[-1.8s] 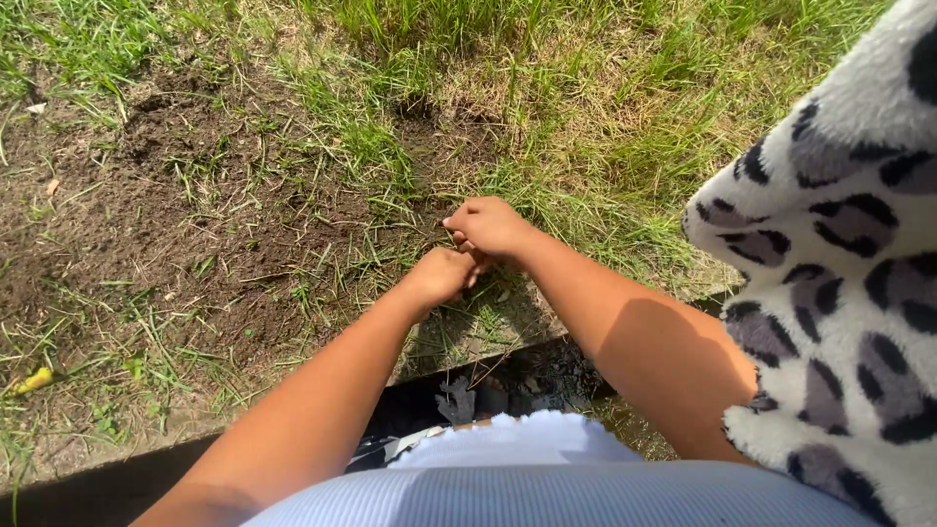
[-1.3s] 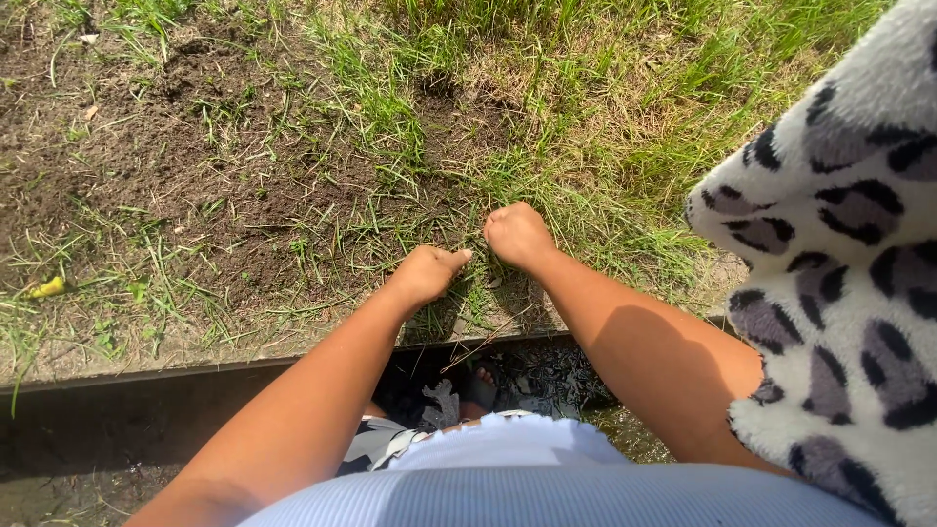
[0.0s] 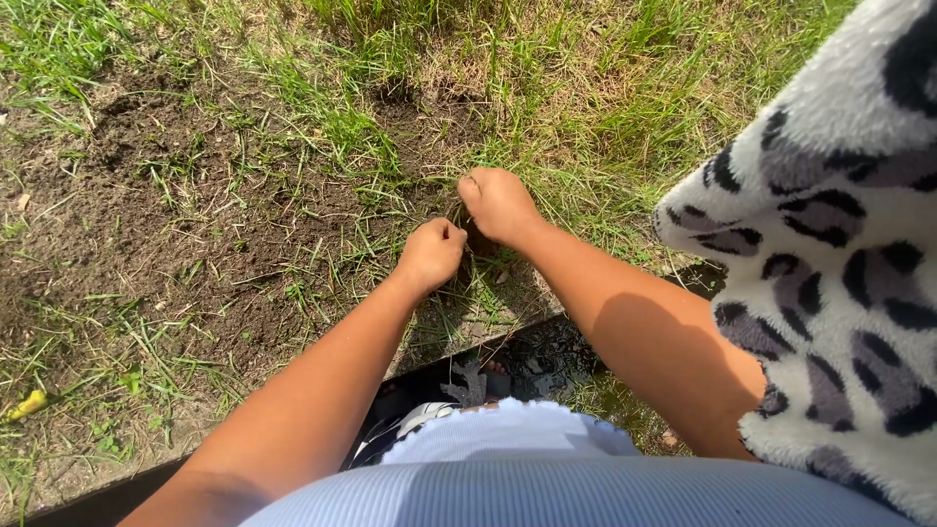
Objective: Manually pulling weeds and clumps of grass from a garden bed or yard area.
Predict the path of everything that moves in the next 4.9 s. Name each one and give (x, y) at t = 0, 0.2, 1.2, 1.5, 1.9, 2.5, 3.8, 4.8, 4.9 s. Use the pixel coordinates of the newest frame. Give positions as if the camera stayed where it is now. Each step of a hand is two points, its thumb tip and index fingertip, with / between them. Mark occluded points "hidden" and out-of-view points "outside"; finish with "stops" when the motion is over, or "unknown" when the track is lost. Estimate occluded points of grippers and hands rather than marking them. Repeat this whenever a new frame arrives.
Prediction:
small green grass tuft: (351, 135) (351, 135) (351, 135) (351, 135) (338, 92) (300, 95) (151, 185) (163, 206) (164, 208)
left hand: (463, 232)/(456, 242) (433, 197)/(428, 202) (432, 172)/(422, 180) (381, 145)/(380, 117) (347, 140)/(339, 130) (288, 105)/(299, 131) (186, 201)/(141, 214) (294, 93)/(275, 83) (291, 91)/(276, 85)
right hand: (468, 183)/(479, 198) (488, 161)/(497, 184) (464, 186)/(481, 205) (461, 184)/(478, 205) (462, 185)/(481, 208) (437, 185)/(456, 208) (459, 215)/(480, 202) (445, 192)/(465, 210) (446, 192)/(466, 212)

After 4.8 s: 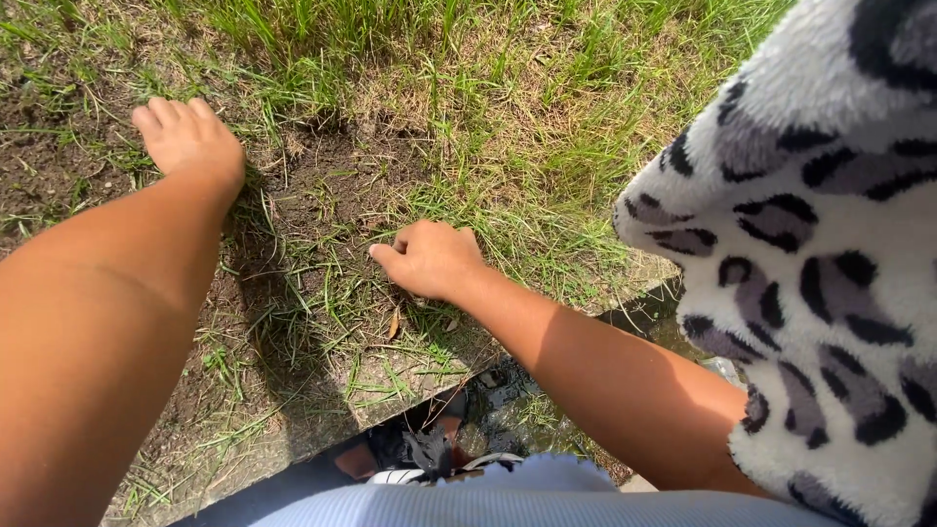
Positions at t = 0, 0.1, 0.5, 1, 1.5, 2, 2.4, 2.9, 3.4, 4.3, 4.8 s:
handful of green and dry grass: hidden hidden (319, 141) (228, 65) (244, 204) (235, 180) (363, 170) (317, 68) (338, 135) outside outside
left hand: (206, 131)/(184, 120) (202, 129)/(185, 122) (305, 146)/(306, 146) (212, 86)/(202, 83) (294, 198)/(282, 194) (256, 196)/(243, 198) (356, 173)/(358, 157) (295, 104)/(280, 86) (332, 170)/(326, 168) (107, 288)/(96, 295) (239, 249)/(217, 265)
right hand: (374, 251)/(402, 266) (375, 252)/(402, 267) (375, 249)/(400, 262) (379, 249)/(402, 261) (367, 255)/(385, 258) (387, 256)/(396, 262) (398, 252)/(406, 257) (412, 244)/(419, 254) (397, 249)/(404, 253) (344, 280)/(351, 282) (347, 276)/(352, 281)

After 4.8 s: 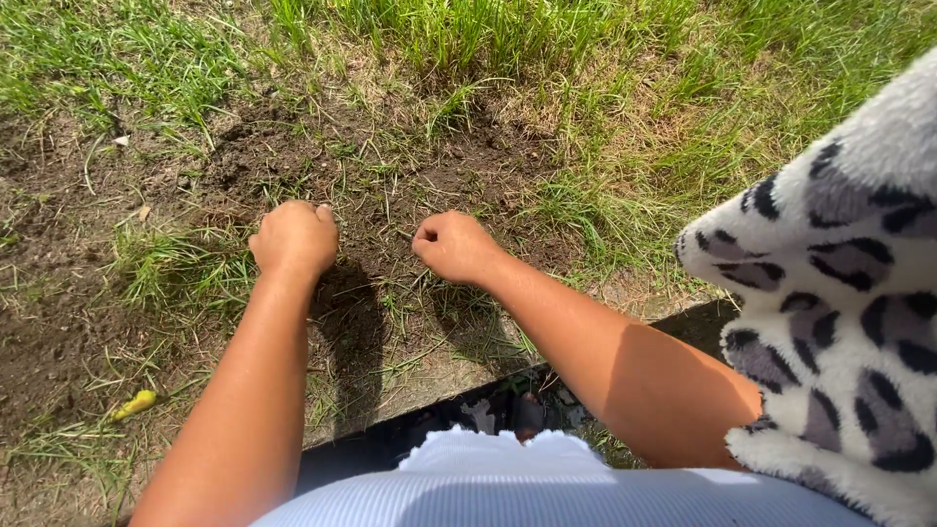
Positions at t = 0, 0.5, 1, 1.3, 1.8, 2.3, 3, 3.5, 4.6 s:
large grass clump with soil-covered roots: hidden (439, 51) (439, 51) (439, 51) (431, 36) (423, 63) (429, 70) (446, 101) (491, 145)
left hand: (328, 219)/(309, 232) (398, 214)/(390, 237) (442, 173)/(432, 175) (476, 133)/(473, 100) (424, 80)/(404, 53) (413, 106)/(405, 109) (418, 102)/(405, 110) (420, 119)/(425, 141) (435, 163)/(454, 137)
right hand: (417, 243)/(420, 250) (436, 240)/(440, 241) (484, 212)/(511, 189) (476, 211)/(499, 182) (477, 210)/(494, 180) (481, 218)/(494, 185) (493, 219)/(497, 183) (495, 220)/(501, 182) (488, 230)/(507, 183)

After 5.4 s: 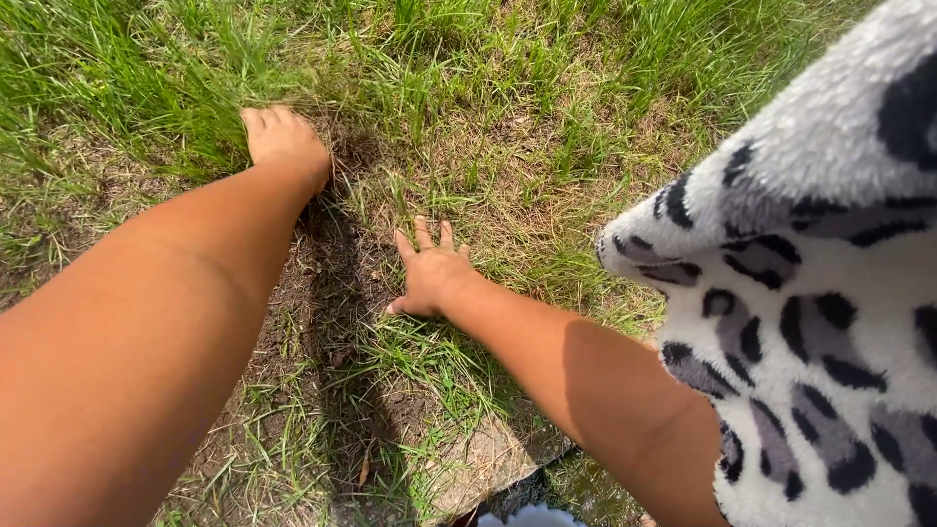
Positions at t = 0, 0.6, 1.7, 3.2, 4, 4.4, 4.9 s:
large grass clump with soil-covered roots: (337, 136) (315, 152) (286, 212) (320, 243) (241, 270) (50, 323) outside
left hand: (310, 145)/(292, 116) (277, 169)/(268, 170) (308, 234)/(291, 226) (307, 270)/(298, 281) (239, 294)/(232, 302) (37, 321)/(35, 333) (161, 290)/(125, 279)
right hand: (389, 313)/(397, 227) (394, 321)/(400, 232) (398, 296)/(415, 243) (405, 282)/(424, 253) (280, 222)/(303, 234) (291, 267)/(319, 266) (344, 265)/(364, 252)

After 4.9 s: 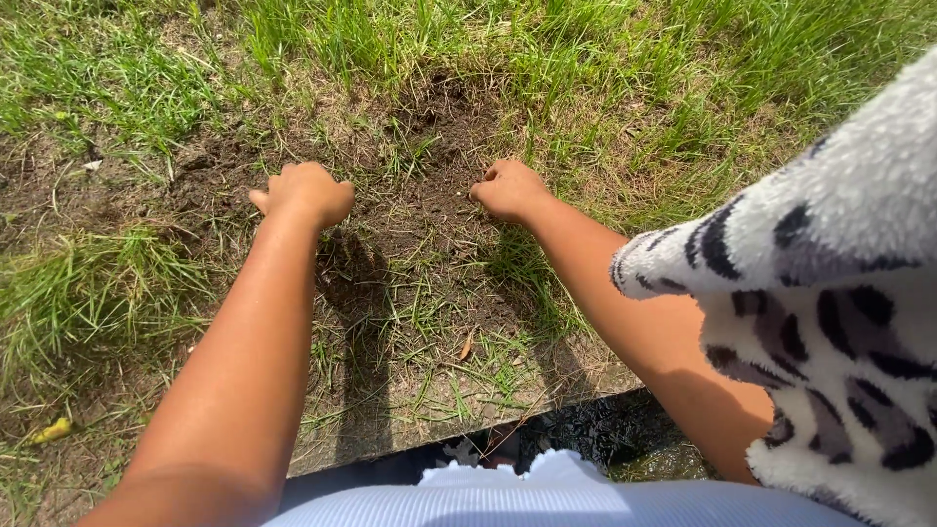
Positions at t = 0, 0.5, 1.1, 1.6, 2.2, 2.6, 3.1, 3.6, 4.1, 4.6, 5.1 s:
bunch of dry straw-like grass and roots: (392, 66) (392, 66) (383, 53) (387, 55) (473, 128) (428, 53) (496, 108) (397, 57) (353, 33) (344, 30) (333, 30)
left hand: (343, 191)/(314, 181) (452, 104)/(443, 67) (376, 76)/(356, 78) (388, 94)/(374, 97) (453, 146)/(461, 123) (408, 72)/(392, 38) (473, 147)/(470, 143) (361, 55)/(369, 23) (325, 58)/(314, 54) (324, 64)/(305, 60) (303, 52)/(299, 57)
right hand: (473, 194)/(485, 190) (517, 182)/(548, 154) (517, 181)/(545, 151) (518, 183)/(550, 149) (528, 182)/(565, 148) (521, 183)/(552, 149) (522, 190)/(556, 157) (515, 186)/(550, 154) (514, 186)/(546, 151) stops

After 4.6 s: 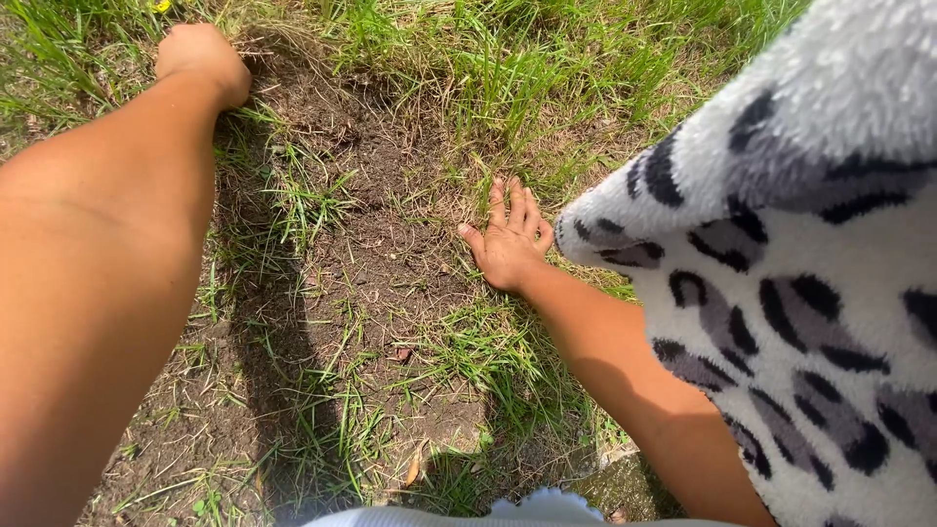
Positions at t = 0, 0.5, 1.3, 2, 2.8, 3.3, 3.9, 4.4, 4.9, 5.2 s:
bunch of dry straw-like grass and roots: (256, 37) (239, 36) (392, 181) (392, 153) (369, 173) (342, 142) (285, 77) (278, 88) (180, 11) (174, 12)
left hand: (232, 77)/(207, 71) (199, 63)/(197, 69) (353, 208)/(362, 176) (335, 188)/(335, 182) (322, 197)/(318, 202) (288, 135)/(310, 117) (238, 112)/(223, 111) (212, 90)/(228, 70) (138, 63)/(81, 9) (133, 56)/(104, 42)
right hand: (463, 228)/(499, 185) (461, 230)/(497, 185) (478, 218)/(522, 176) (474, 223)/(513, 182) (476, 220)/(517, 178) (474, 219)/(518, 180) (469, 222)/(507, 183) (466, 222)/(509, 182) stops

